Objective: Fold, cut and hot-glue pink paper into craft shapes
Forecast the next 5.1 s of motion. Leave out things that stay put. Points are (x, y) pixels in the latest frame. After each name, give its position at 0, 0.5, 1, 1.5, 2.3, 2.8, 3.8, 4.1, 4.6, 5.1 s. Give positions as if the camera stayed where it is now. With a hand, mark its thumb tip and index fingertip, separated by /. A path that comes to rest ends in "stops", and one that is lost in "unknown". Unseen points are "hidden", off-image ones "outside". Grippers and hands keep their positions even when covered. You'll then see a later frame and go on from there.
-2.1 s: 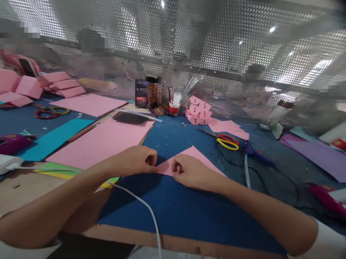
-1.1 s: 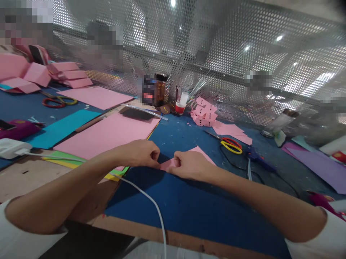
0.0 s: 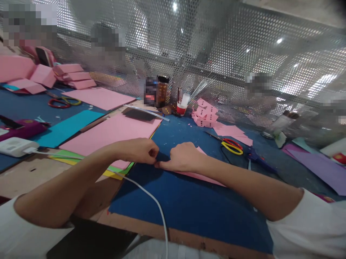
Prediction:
pink paper triangle: (196, 165) (191, 166) (199, 166) stops
left hand: (153, 162)/(150, 163) (170, 154)/(167, 157) (165, 185)/(179, 180) (170, 182)/(180, 180) (174, 182)/(183, 177) (174, 183)/(183, 176) (172, 184)/(181, 176) (170, 183)/(179, 178) (174, 182)/(183, 173) (183, 171)/(181, 173)
right hand: (156, 168)/(174, 162) (188, 158)/(183, 160) (182, 201)/(178, 182) (185, 200)/(183, 181) (194, 201)/(192, 184) (208, 202)/(202, 187) (238, 203)/(228, 193) (242, 202)/(230, 193) (244, 194)/(237, 190) (219, 182)/(217, 184)

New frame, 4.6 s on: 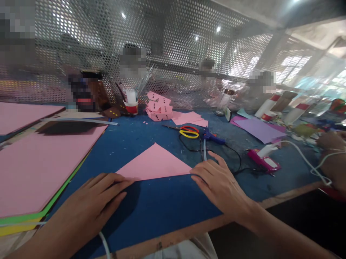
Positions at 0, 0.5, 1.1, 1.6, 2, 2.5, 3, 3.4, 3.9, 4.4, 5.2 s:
left hand: (125, 195)/(136, 180) (134, 179)/(136, 181) (144, 176)/(143, 180) (145, 175)/(141, 179) (142, 174)/(138, 177) (130, 177)/(126, 178) (120, 179)/(116, 181) (119, 179)/(113, 180) (113, 180)/(108, 182) (112, 181)/(109, 180) (111, 182)/(115, 187)
right hand: (195, 176)/(190, 175) (175, 174)/(174, 176) (175, 173)/(176, 175) (174, 171)/(176, 174) (175, 169)/(178, 173) stops

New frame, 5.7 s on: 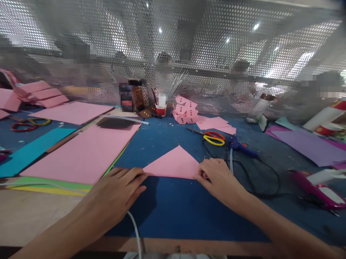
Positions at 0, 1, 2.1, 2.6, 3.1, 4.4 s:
left hand: (143, 186)/(148, 178) (152, 193)/(157, 178) (161, 192)/(164, 182) (162, 193)/(168, 177) (163, 194)/(172, 178) (171, 197)/(178, 179)
right hand: (196, 174)/(201, 178) (198, 173)/(202, 178) (205, 173)/(209, 179) (208, 173)/(212, 179) (210, 173)/(214, 180) (212, 173)/(217, 180)

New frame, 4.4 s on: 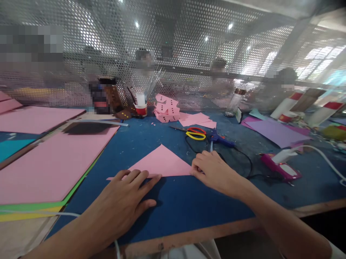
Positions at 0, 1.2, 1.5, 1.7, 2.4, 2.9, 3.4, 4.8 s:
left hand: (154, 197)/(161, 178) (169, 195)/(175, 176) (170, 194)/(177, 176) (173, 193)/(179, 174) (180, 190)/(186, 173) (179, 190)/(186, 173) (179, 190)/(185, 174) (177, 193)/(180, 173)
right hand: (194, 168)/(199, 173) (195, 168)/(199, 173) (196, 168)/(201, 173) (197, 169)/(203, 173) (200, 168)/(203, 171) (199, 166)/(199, 167) (194, 171)/(193, 170) (197, 171)/(191, 172)

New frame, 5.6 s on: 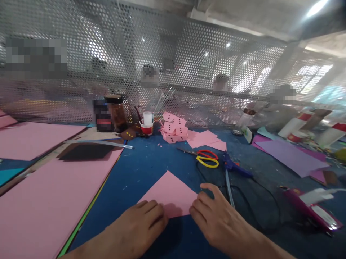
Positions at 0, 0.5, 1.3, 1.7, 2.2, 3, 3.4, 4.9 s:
right hand: (198, 212)/(193, 214) (195, 212)/(191, 215) (191, 209)/(189, 212) (189, 211)/(188, 213) (189, 208)/(191, 212) (196, 206)/(197, 211) (197, 205)/(199, 208) (206, 203)/(210, 209)

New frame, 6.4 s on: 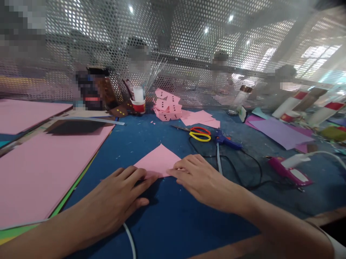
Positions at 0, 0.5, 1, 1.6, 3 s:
right hand: (181, 180)/(170, 174) (171, 190)/(163, 177) (177, 188)/(170, 179) (184, 186)/(178, 180) (198, 172)/(197, 175)

